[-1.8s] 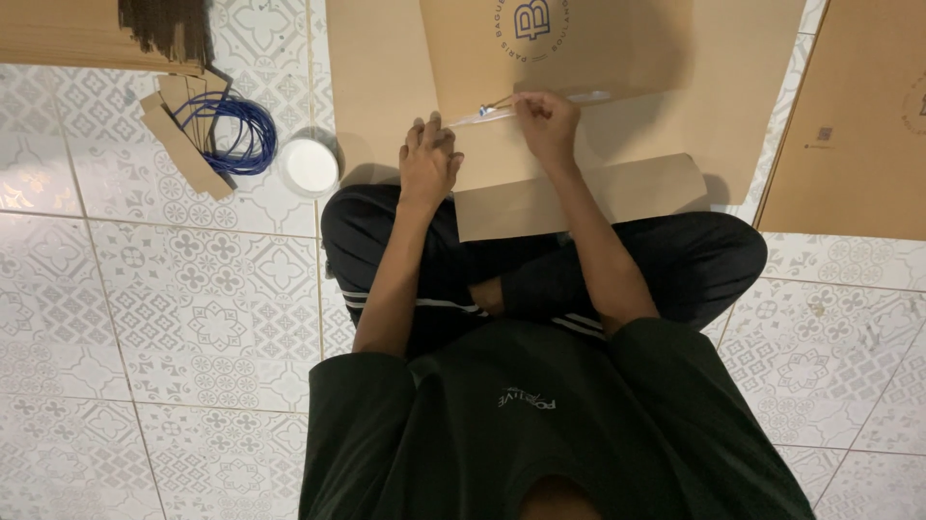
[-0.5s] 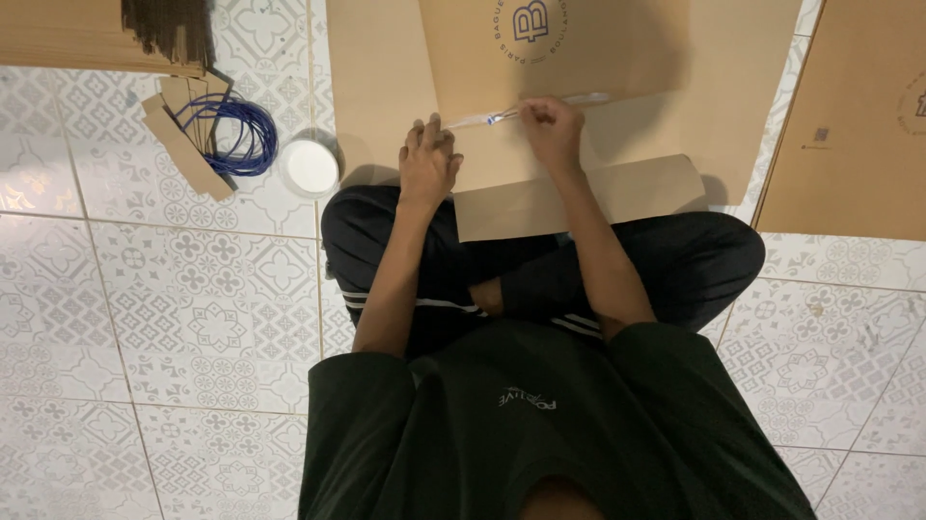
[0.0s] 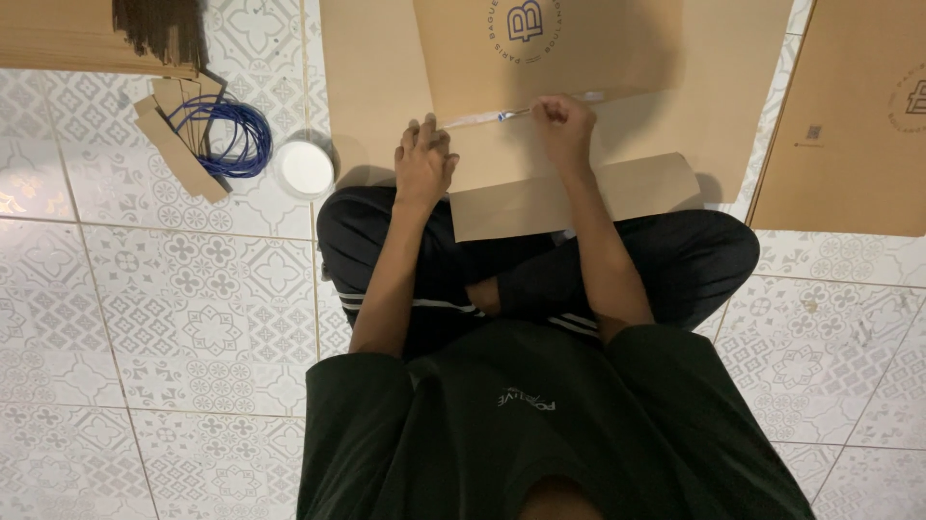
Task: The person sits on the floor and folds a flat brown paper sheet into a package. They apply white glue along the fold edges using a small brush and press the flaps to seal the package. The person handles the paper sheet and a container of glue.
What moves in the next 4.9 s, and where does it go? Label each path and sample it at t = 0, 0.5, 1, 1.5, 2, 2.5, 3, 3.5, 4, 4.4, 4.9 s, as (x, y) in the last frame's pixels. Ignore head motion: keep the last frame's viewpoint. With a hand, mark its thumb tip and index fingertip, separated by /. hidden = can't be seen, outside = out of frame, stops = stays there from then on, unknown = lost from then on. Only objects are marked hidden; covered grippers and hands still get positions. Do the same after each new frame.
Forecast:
small glue brush: (522, 111) (536, 107) (556, 102) (579, 80) (334, 121) (303, 120) (310, 107) (516, 53) (674, 65) (654, 64) (651, 69)
brown paper sheet with logo and folded flaps: (556, 101) (556, 99) (558, 99) (560, 90) (561, 72) (561, 72) (561, 72) (561, 72) (576, 62) (563, 72) (562, 76)
left hand: (452, 161)/(441, 142) (453, 159)/(441, 140) (454, 160)/(443, 141) (462, 162)/(448, 130) (473, 150)/(460, 132) (469, 142)/(458, 122) (467, 144)/(457, 122) (461, 144)/(455, 128) (566, 108)/(576, 64) (576, 115)/(589, 70) (574, 118)/(589, 65)
right hand: (536, 108)/(536, 104) (548, 101)/(548, 100) (570, 98)/(572, 95) (602, 77)/(600, 72) (336, 115)/(337, 108) (300, 119)/(300, 111) (319, 90)/(317, 82) (543, 42)/(538, 38) (691, 63)/(697, 56) (662, 57)/(668, 52) (661, 64)/(669, 55)

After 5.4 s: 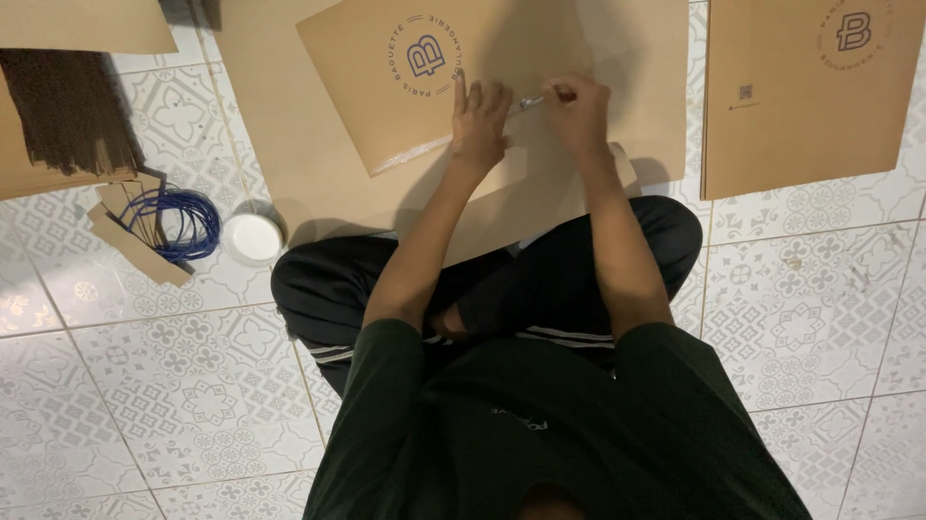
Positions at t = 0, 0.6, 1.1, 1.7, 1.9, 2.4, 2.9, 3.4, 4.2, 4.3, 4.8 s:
small glue brush: (543, 98) (538, 100) (563, 88) (594, 56) (590, 61) (576, 82) (577, 85) (574, 90) (577, 87) stops
left hand: (506, 142)/(503, 89) (506, 142)/(502, 89) (505, 139)/(504, 89) (504, 143)/(505, 89) (488, 143)/(495, 87) stops
right hand: (545, 90)/(549, 83) (547, 91)/(547, 85) (575, 82)/(572, 78) (619, 53)/(621, 33) (611, 57)/(610, 55) (593, 78)/(594, 78) (593, 80)/(592, 72) (591, 92)/(583, 90) (593, 85)/(584, 82) stops

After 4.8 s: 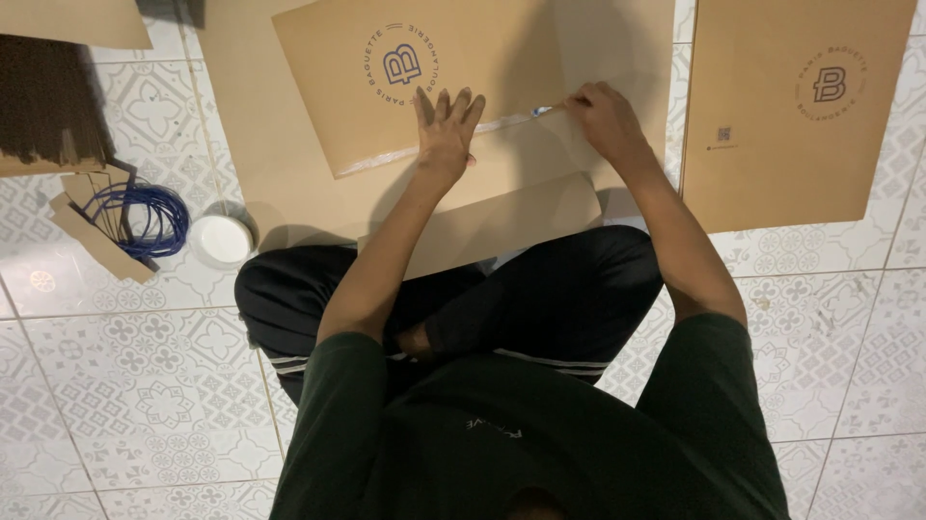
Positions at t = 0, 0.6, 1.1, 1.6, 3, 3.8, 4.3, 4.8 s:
small glue brush: (558, 107) (562, 106) (566, 103) (568, 102) (578, 104) (588, 102) (578, 105) (548, 115)
right hand: (574, 107)/(570, 104) (578, 108)/(581, 109) (585, 106)/(584, 104) (584, 103)/(587, 105) (598, 106)/(594, 101) (609, 110)/(602, 111) (590, 110)/(589, 107) (559, 117)/(552, 110)

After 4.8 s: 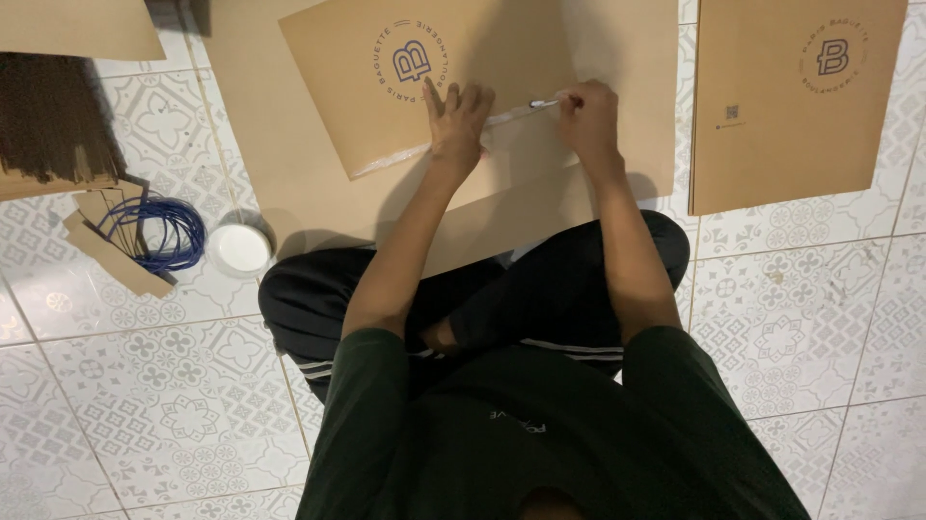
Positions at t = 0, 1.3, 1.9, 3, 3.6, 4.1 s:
small glue brush: (554, 101) (566, 99) (572, 93) (391, 130) (280, 210) (246, 212)
brown paper sheet with logo and folded flaps: (463, 118) (464, 118) (461, 119) (421, 124) (421, 124) (431, 123)
left hand: (481, 157)/(486, 90) (479, 158)/(486, 91) (478, 157)/(483, 89) (360, 252)/(332, 225) (394, 282)/(376, 261) (422, 255)/(420, 230)
right hand: (566, 103)/(558, 96) (576, 101)/(572, 96) (579, 99)/(582, 98) (396, 130)/(397, 126) (291, 211)/(271, 184) (495, 145)/(496, 132)

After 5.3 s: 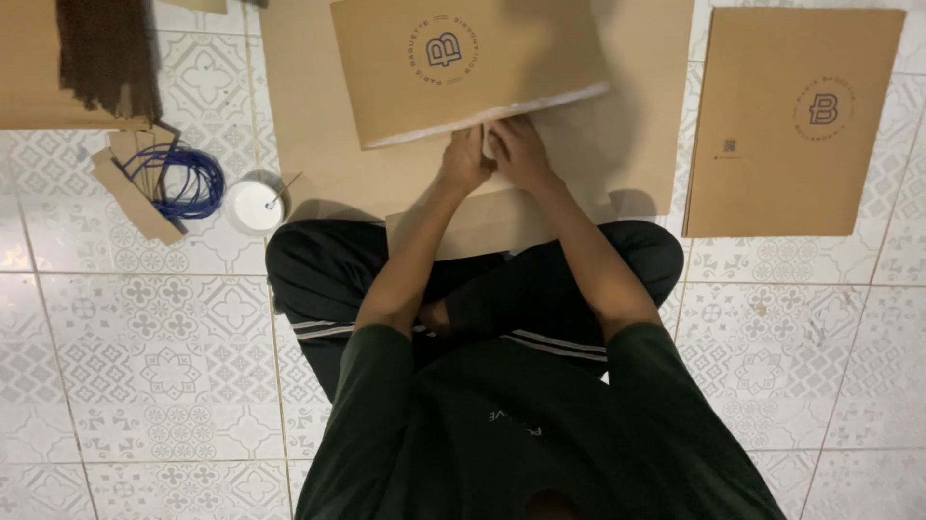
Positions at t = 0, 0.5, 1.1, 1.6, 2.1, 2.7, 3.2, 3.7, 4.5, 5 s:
brown paper sheet with logo and folded flaps: (483, 104) (484, 97) (490, 89) (484, 90) (484, 93) (479, 94) (471, 91) stops
left hand: (498, 167)/(483, 124) (498, 161)/(473, 96) (504, 157)/(481, 90) (496, 156)/(476, 120) (496, 158)/(480, 110) (506, 116)/(504, 111) (490, 107)/(493, 109) (481, 105)/(490, 108) (479, 103)/(488, 104) (512, 98)/(518, 101)
right hand: (488, 135)/(484, 123) (575, 101)/(613, 71) (590, 93)/(623, 66) (606, 87)/(608, 63) (636, 89)/(610, 106) (506, 101)/(507, 109) (510, 100)/(510, 108) (533, 92)/(533, 97) (544, 86)/(542, 91) (544, 87)/(543, 94)

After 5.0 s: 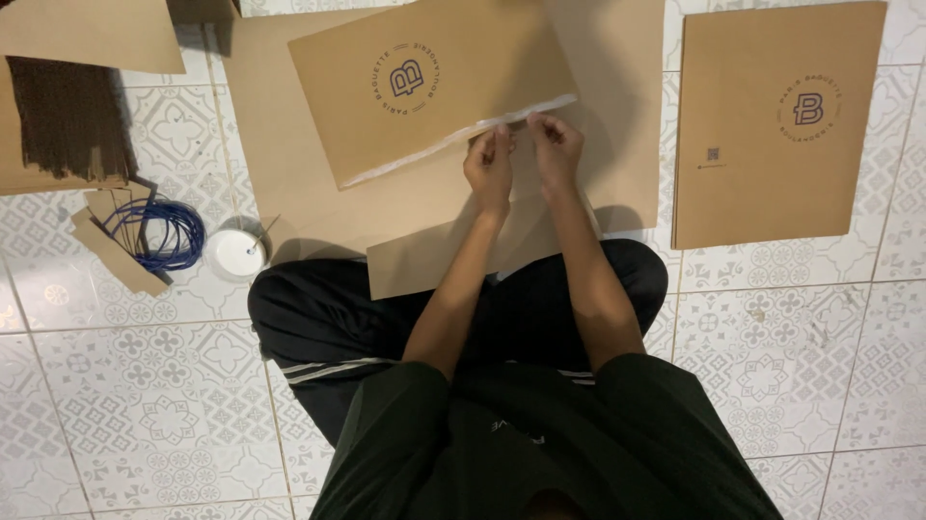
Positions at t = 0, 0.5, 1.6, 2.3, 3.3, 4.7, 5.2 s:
brown paper sheet with logo and folded flaps: (453, 127) (452, 126) (453, 127) (454, 128) (455, 122) (436, 98) (433, 94)
left hand: (500, 130)/(507, 131) (502, 121)/(514, 123) (509, 128)/(518, 126) (506, 129)/(515, 126) (484, 236)/(467, 191) (406, 232)/(393, 173) (397, 222)/(371, 164)
right hand: (531, 116)/(531, 123) (531, 117)/(530, 120) (578, 94)/(574, 105) (587, 108)/(587, 111) (563, 107)/(581, 107) (542, 125)/(554, 85) (458, 150)/(449, 120)

